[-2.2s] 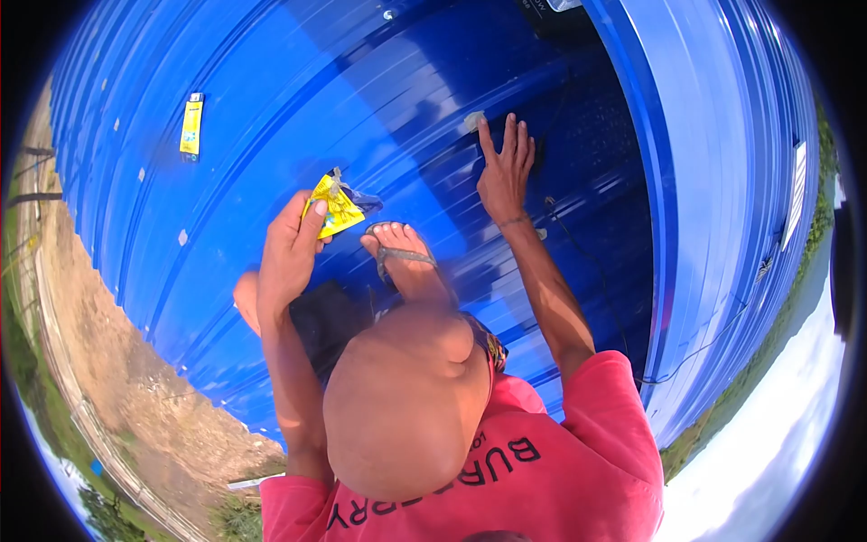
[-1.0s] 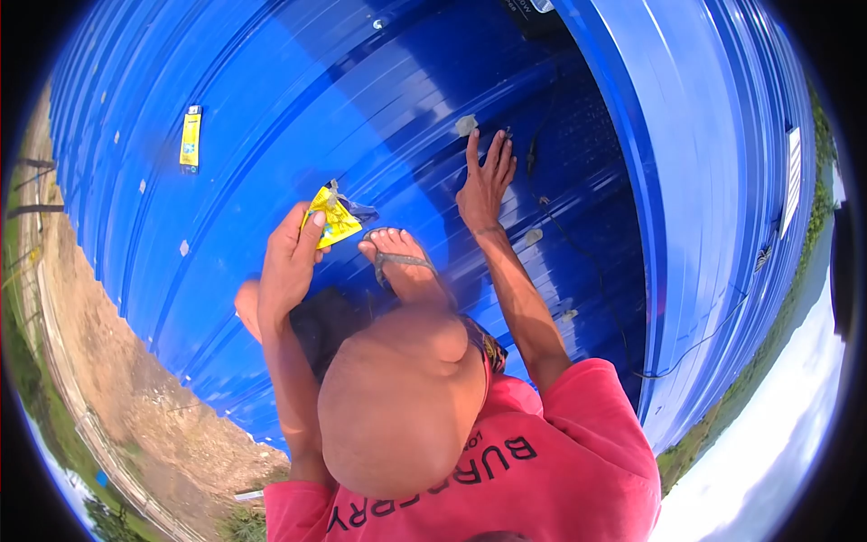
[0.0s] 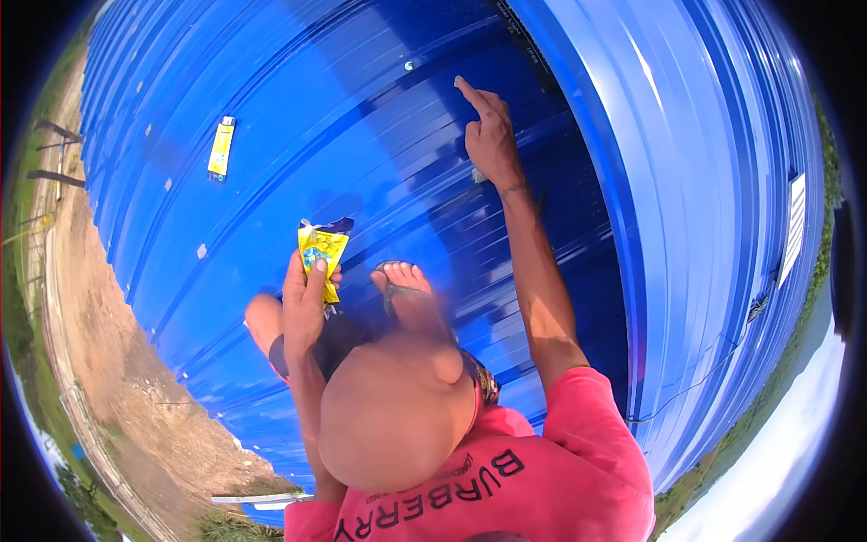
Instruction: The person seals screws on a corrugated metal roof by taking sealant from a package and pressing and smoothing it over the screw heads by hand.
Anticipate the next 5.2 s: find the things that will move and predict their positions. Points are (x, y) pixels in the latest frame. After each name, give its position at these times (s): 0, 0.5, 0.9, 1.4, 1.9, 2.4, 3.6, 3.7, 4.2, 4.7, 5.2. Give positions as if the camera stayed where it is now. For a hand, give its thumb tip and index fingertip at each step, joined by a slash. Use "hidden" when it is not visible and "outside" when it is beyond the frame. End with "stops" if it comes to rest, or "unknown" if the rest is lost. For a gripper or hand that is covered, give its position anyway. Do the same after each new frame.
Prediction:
yellow sealant pouch: (321, 252) (261, 315) (186, 300) (167, 186) (182, 45) outside outside outside outside (229, 1) (221, 12)
left hand: (320, 259)/(325, 248) (262, 319)/(263, 307) (183, 300)/(185, 290) (38, 252)/(44, 242) (160, 23)/(177, 17) outside outside outside outside outside/(236, 4) (211, 10)/(226, 11)
right hand: (477, 122)/(459, 83) (440, 78)/(410, 57) (439, 85)/(414, 58) (433, 79)/(421, 72) (445, 62)/(432, 37) unknown

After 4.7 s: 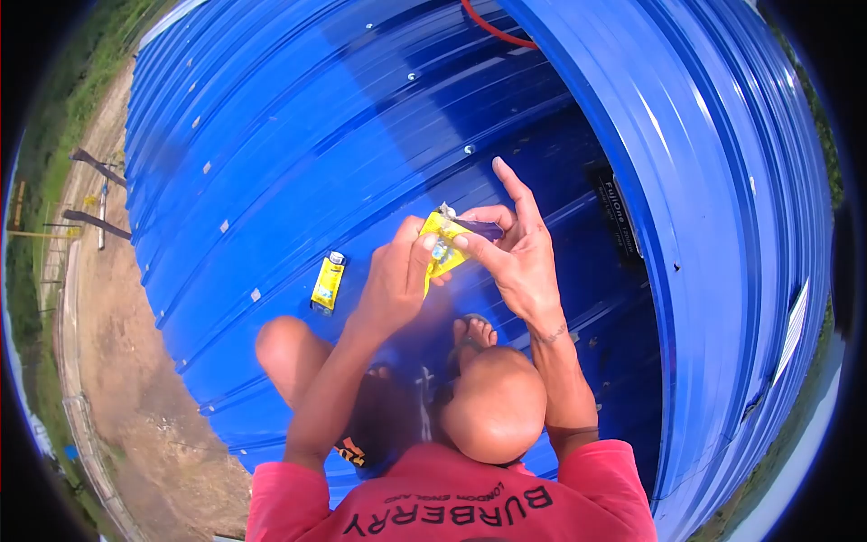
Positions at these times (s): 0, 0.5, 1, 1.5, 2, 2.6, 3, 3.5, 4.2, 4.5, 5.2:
yellow sealant pouch: (443, 243) (443, 262) (427, 277) (428, 275) (334, 243) (285, 234) (293, 236) (301, 236) (307, 235) (319, 232) (311, 242)
left hand: (428, 230)/(440, 235) (427, 252)/(437, 250) (409, 261)/(419, 262) (407, 260)/(403, 271) (316, 224)/(311, 235) (267, 221)/(274, 226) (275, 220)/(281, 223) (283, 220)/(289, 223) (289, 221)/(296, 222) (304, 216)/(308, 217) (294, 226)/(300, 225)
right hand: (462, 238)/(499, 165) (452, 256)/(473, 188) (451, 274)/(435, 243) (460, 269)/(440, 254) (548, 260)/(529, 219) (541, 261)/(529, 239) (535, 278)/(533, 243) (522, 281)/(532, 251) (546, 260)/(532, 237) (538, 256)/(523, 238) (532, 262)/(525, 237)

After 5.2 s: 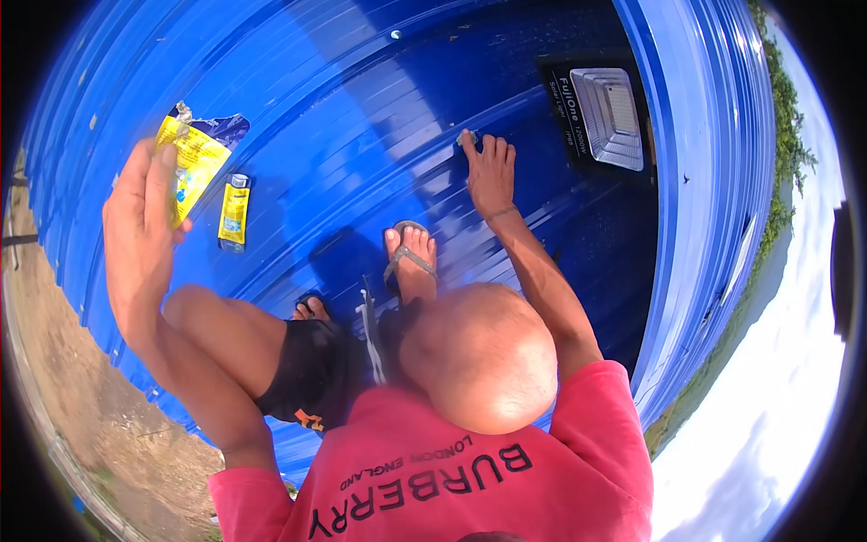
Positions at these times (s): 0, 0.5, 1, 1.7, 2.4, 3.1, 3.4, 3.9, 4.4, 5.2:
yellow sealant pouch: (194, 161) (195, 163) (197, 161) (197, 161) (192, 164) (197, 162) (201, 162) (208, 165) (210, 167) (203, 180)
left hand: (165, 143)/(179, 143) (165, 145)/(176, 151) (170, 147)/(181, 150) (170, 144)/(180, 145) (164, 146)/(172, 146) (173, 142)/(178, 144) (175, 146)/(180, 145) (184, 150)/(191, 149) (186, 149)/(193, 149) (177, 158)/(181, 159)
right hand: (477, 159)/(468, 130) (460, 189)/(475, 144) (450, 191)/(467, 147) (479, 168)/(470, 133) (477, 177)/(467, 142) (450, 192)/(466, 148) (458, 184)/(464, 142) (464, 188)/(469, 143) (466, 193)/(463, 148) (469, 193)/(474, 149)

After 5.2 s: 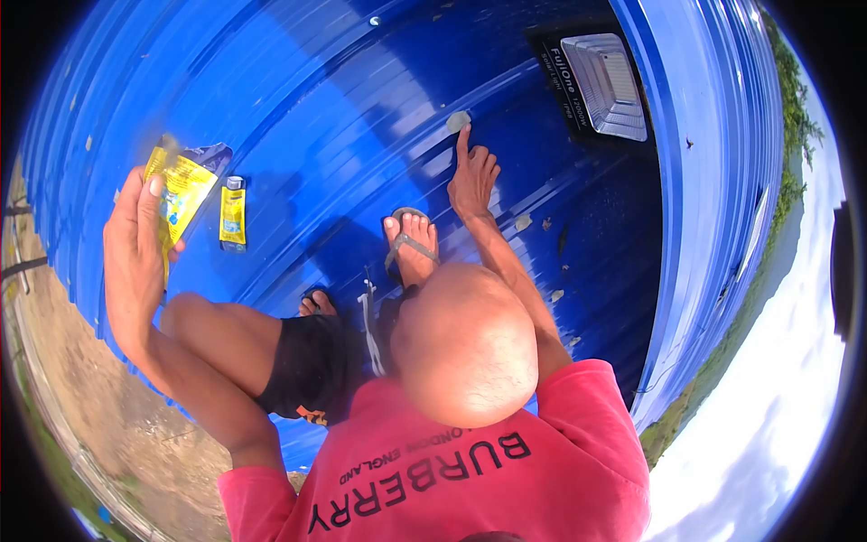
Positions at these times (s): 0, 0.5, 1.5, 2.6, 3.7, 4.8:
yellow sealant pouch: (182, 190) (182, 187) (200, 138) (213, 73) outside (187, 91)
left hand: (152, 174)/(161, 172) (154, 172)/(159, 168) (191, 168)/(195, 131) (187, 99)/(217, 101) outside (172, 89)/(190, 90)
right hand: (465, 174)/(467, 129) (489, 151)/(467, 116) (506, 147)/(522, 92) (217, 72)/outside outside (417, 29)/(396, 16)

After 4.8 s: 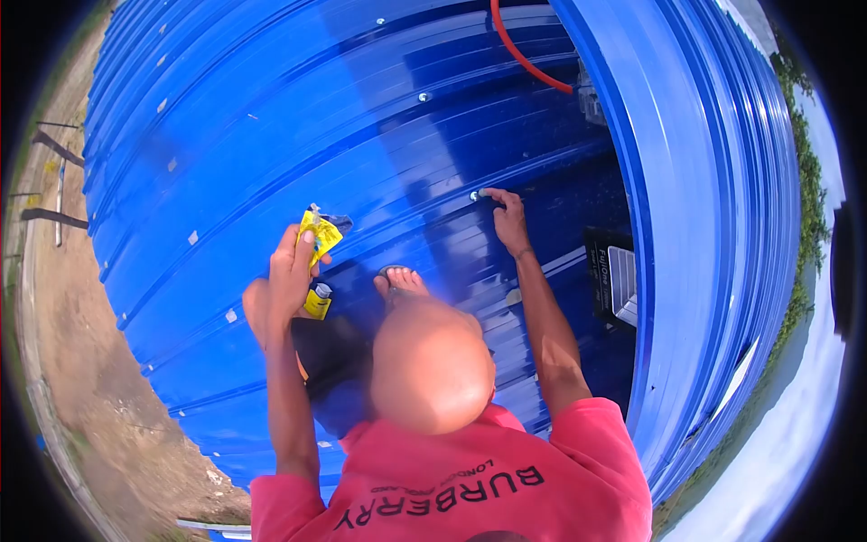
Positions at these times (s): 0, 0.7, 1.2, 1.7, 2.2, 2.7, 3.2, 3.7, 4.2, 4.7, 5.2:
yellow sealant pouch: (320, 236) (344, 234) (354, 237) (343, 246) (344, 247) (345, 250) (358, 251) (362, 252) (360, 255) stops
left hand: (309, 231)/(321, 232) (333, 229)/(346, 232) (344, 232)/(356, 235) (335, 242)/(344, 242) (337, 242)/(345, 244) (339, 245)/(347, 246) (350, 248)/(358, 249) (355, 249)/(364, 250) (353, 252)/(361, 254) stops
right hand: (499, 211)/(485, 192) (488, 223)/(484, 193) (477, 228)/(480, 206) (489, 210)/(479, 189) (480, 227)/(471, 197) (487, 217)/(480, 187) (462, 242)/(478, 203) (475, 229)/(478, 192) (476, 228)/(470, 195) (488, 238)/(477, 203) (492, 226)/(482, 190)

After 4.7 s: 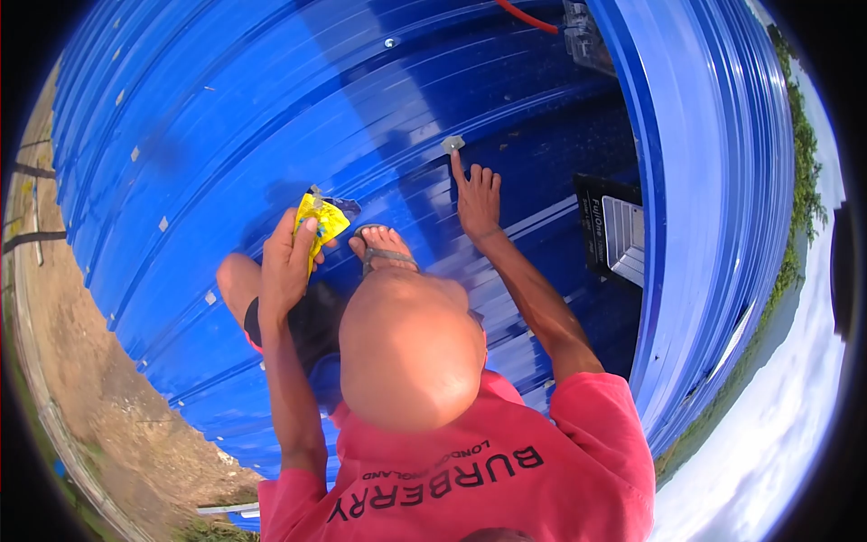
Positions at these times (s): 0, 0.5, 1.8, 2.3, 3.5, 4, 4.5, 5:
yellow sealant pouch: (321, 221) (317, 222) (321, 222) (326, 221) (359, 178) (360, 187) stops
left hand: (312, 218)/(323, 219) (309, 215)/(319, 219) (314, 215)/(324, 220) (319, 216)/(329, 222) (353, 191)/(363, 185) (344, 196)/(356, 200) (340, 192)/(358, 200) (346, 189)/(345, 169)
right hand: (471, 189)/(456, 152) (474, 176)/(461, 137) (461, 194)/(454, 152) (451, 197)/(454, 155) (371, 187)/(410, 100) (390, 181)/(419, 107) (379, 186)/(397, 116) (377, 181)/(403, 111)

